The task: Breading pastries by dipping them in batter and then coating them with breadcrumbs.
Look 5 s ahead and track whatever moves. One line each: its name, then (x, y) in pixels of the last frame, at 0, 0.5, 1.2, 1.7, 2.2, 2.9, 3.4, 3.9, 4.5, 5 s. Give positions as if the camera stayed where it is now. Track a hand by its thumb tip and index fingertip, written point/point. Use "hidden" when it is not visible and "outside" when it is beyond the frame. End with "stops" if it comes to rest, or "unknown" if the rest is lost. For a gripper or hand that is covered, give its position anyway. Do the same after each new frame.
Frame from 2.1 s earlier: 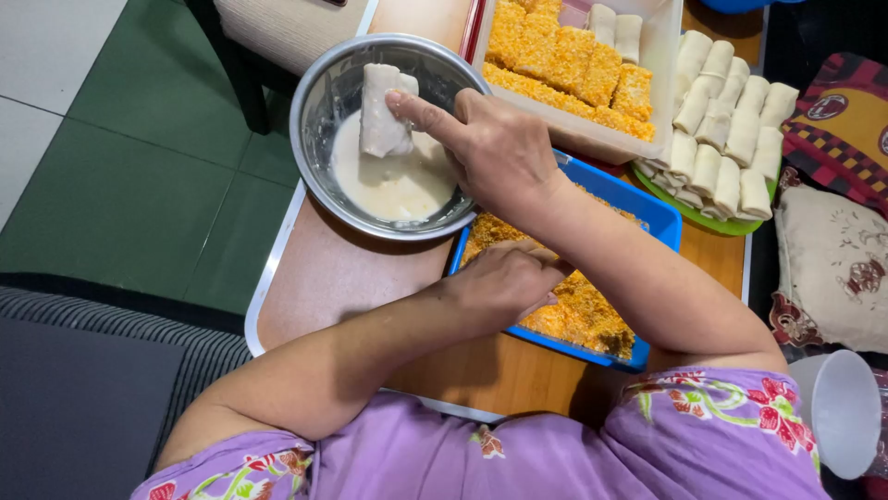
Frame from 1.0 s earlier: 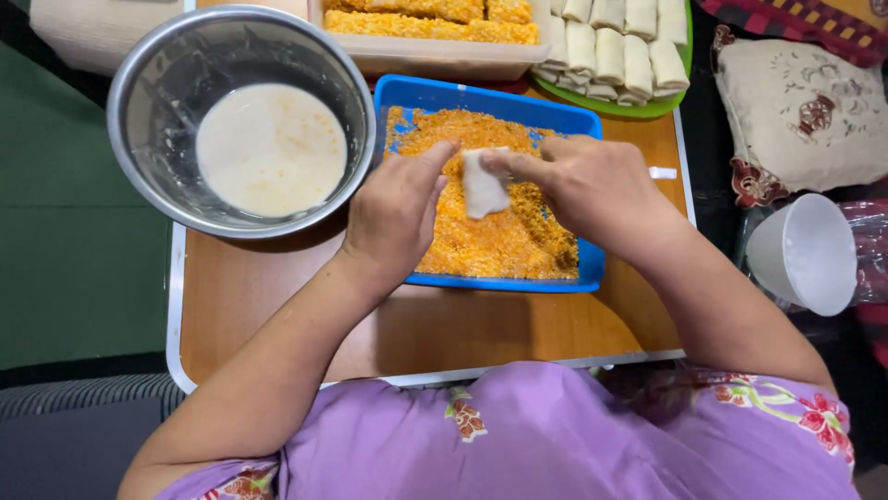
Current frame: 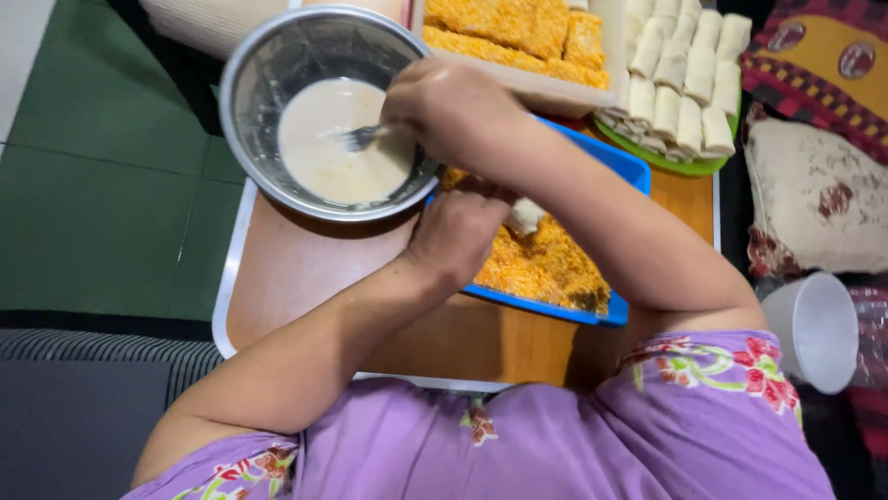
pastry roll being breaded: (522, 212) (531, 204) (530, 209) (512, 211) (512, 211) (512, 211) (512, 211) (523, 208) (559, 194) (559, 194)
metal fork: (382, 132) (422, 118) stops
left hand: (494, 213)/(509, 204) (492, 223)/(490, 205) (503, 210)/(525, 192) (500, 276)/(487, 243) (505, 260)/(494, 250) (514, 241)/(511, 211) (495, 263)/(489, 255) (500, 229)/(523, 167) (512, 294)/(526, 243) (456, 278)/(468, 261)
right hand: (415, 121)/(400, 115) (585, 191)/(558, 159) (543, 201)/(558, 203) (557, 263)/(570, 229) (553, 255)/(560, 241) (557, 265)/(564, 205) (555, 250)/(563, 242) (506, 256)/(539, 181) (603, 295)/(597, 233) (601, 289)/(568, 243)

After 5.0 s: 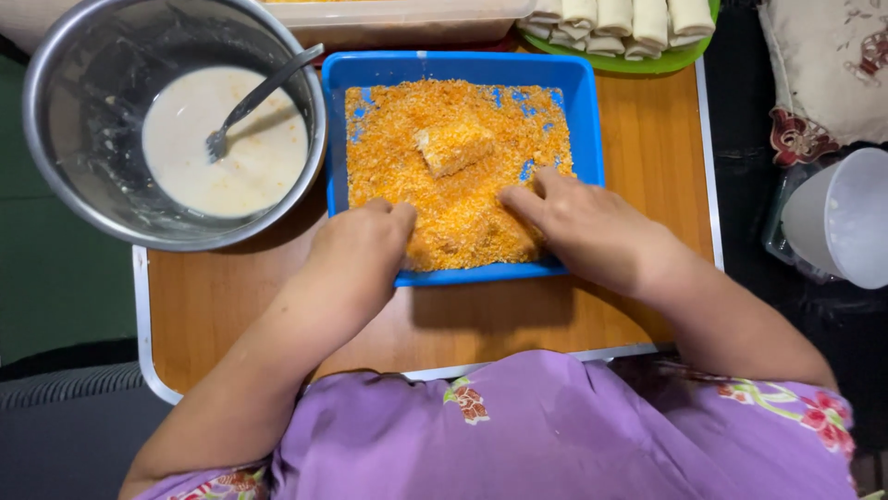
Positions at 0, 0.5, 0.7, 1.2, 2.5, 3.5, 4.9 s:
pastry roll being breaded: (454, 144) (454, 144) (454, 144) (454, 144) (469, 113) hidden hidden
left hand: (389, 256)/(395, 236) (413, 231)/(408, 193) (426, 256)/(413, 207) (433, 172)/(448, 160) (436, 121)/(462, 97) (412, 156)/(398, 87) (422, 178)/(418, 113)
right hand: (554, 235)/(504, 191) (512, 208)/(493, 160) (494, 255)/(473, 179) (479, 150)/(492, 136) (500, 119)/(475, 100) (431, 236)/(422, 142) (460, 204)/(439, 128)

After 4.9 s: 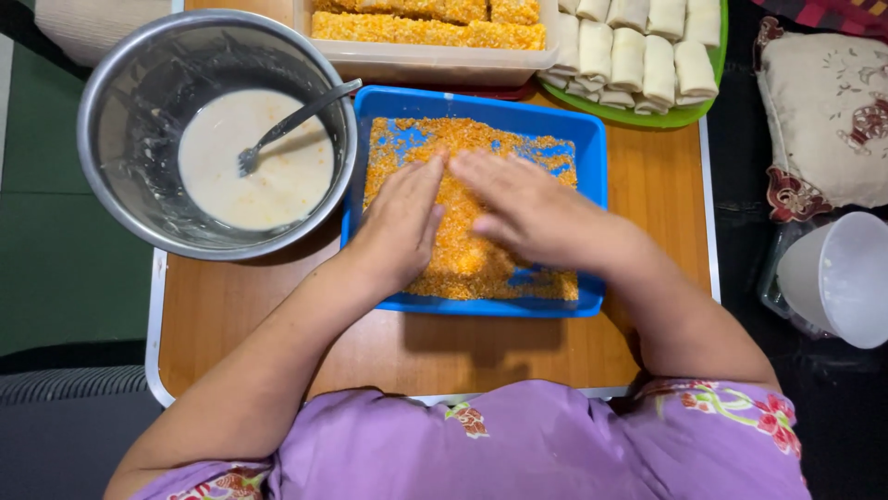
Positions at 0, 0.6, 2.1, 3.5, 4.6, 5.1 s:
left hand: (438, 209)/(438, 151) (465, 240)/(451, 135) (463, 237)/(450, 126) (462, 239)/(441, 130) (447, 209)/(440, 143) (443, 283)/(441, 261)
right hand: (473, 235)/(457, 165) (488, 233)/(466, 147) (528, 244)/(499, 156) (513, 213)/(468, 171) (506, 190)/(501, 151) (487, 279)/(476, 258)

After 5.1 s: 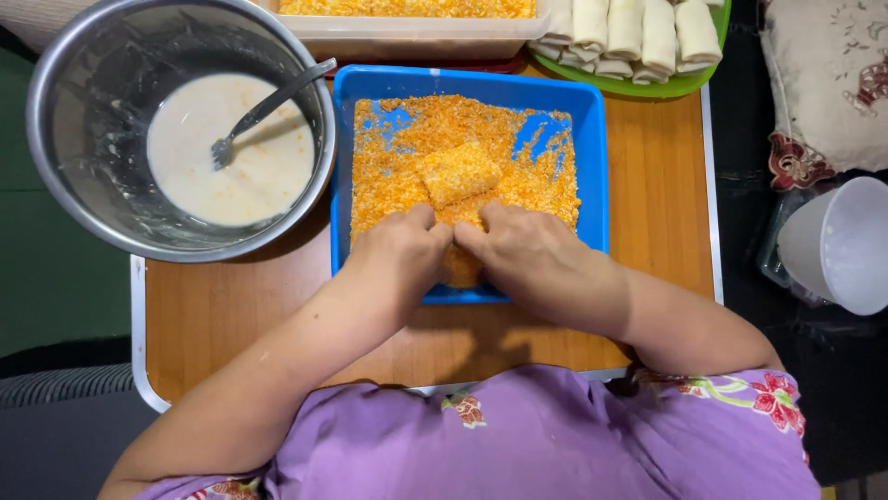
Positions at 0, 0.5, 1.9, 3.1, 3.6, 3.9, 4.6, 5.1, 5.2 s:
pastry roll being breaded: (459, 174) (459, 174) (465, 196) (452, 167) (452, 167) (444, 170) (457, 165) stops
left hand: (438, 269)/(435, 247) (443, 195)/(457, 172) (450, 231)/(462, 159) (430, 268)/(437, 230) (417, 192)/(440, 158) (398, 193)/(431, 134) (409, 195)/(438, 152) (466, 235)/(490, 191) (454, 233)/(498, 193)
right hand: (482, 264)/(470, 243) (503, 159)/(490, 140) (489, 225)/(465, 161) (469, 261)/(449, 219) (506, 171)/(469, 141) (469, 202)/(452, 139) (526, 170)/(512, 159) (500, 194)/(533, 182) (505, 193)/(543, 197)

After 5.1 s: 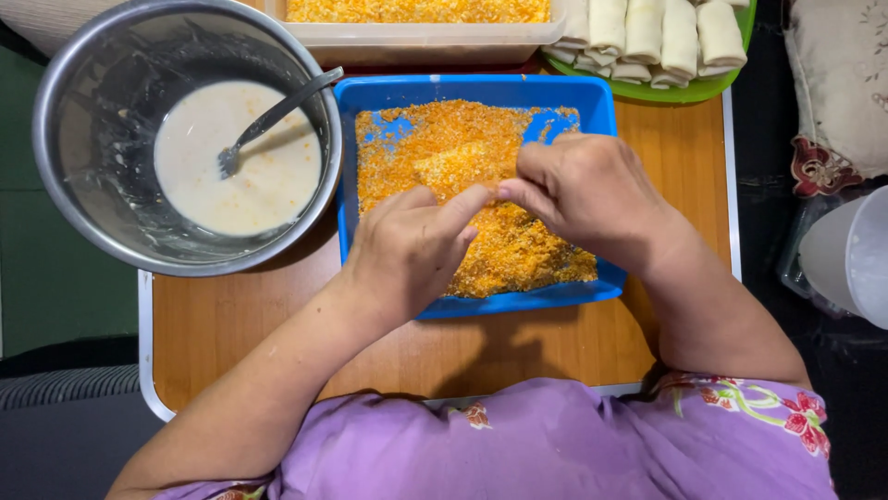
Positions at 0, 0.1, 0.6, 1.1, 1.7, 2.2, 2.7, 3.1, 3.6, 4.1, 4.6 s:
pastry roll being breaded: (452, 165) (452, 165) (452, 165) (452, 165) (452, 165) (451, 171) (478, 205) (476, 200) (481, 215) (491, 223) (472, 229)
left hand: (467, 235)/(491, 191) (456, 233)/(500, 192) (463, 230)/(481, 177) (449, 203)/(462, 164) (427, 221)/(461, 184) (430, 207)/(426, 124) (445, 204)/(454, 137) (463, 229)/(451, 143) (468, 239)/(453, 144) (457, 247)/(480, 153) (459, 255)/(460, 130)
right hand: (502, 193)/(536, 181) (508, 192)/(546, 196) (517, 197)/(518, 192) (506, 191)/(505, 181) (529, 175)/(522, 172) (475, 185)/(451, 136) (496, 231)/(484, 191) (489, 200)/(473, 161) (489, 238)/(469, 168) (496, 257)/(480, 203) (483, 253)/(478, 199)

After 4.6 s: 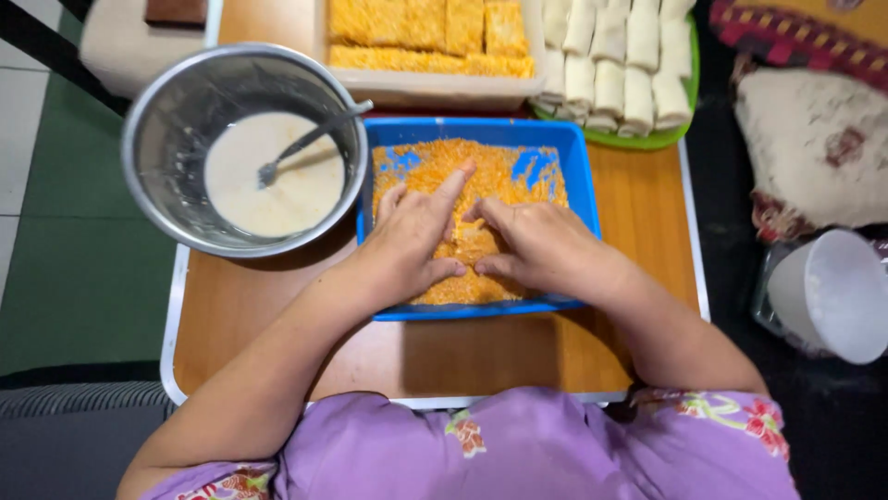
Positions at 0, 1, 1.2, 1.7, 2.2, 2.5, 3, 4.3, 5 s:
pastry roll being breaded: (475, 243) outside outside outside outside outside stops
left hand: (460, 274)/(465, 165) (460, 293)/(465, 249) (463, 296)/(464, 263) (466, 293)/(461, 264) (463, 293)/(468, 252) (466, 290)/(473, 244) stops
right hand: (482, 271)/(479, 224) outside outside outside outside outside outside outside outside

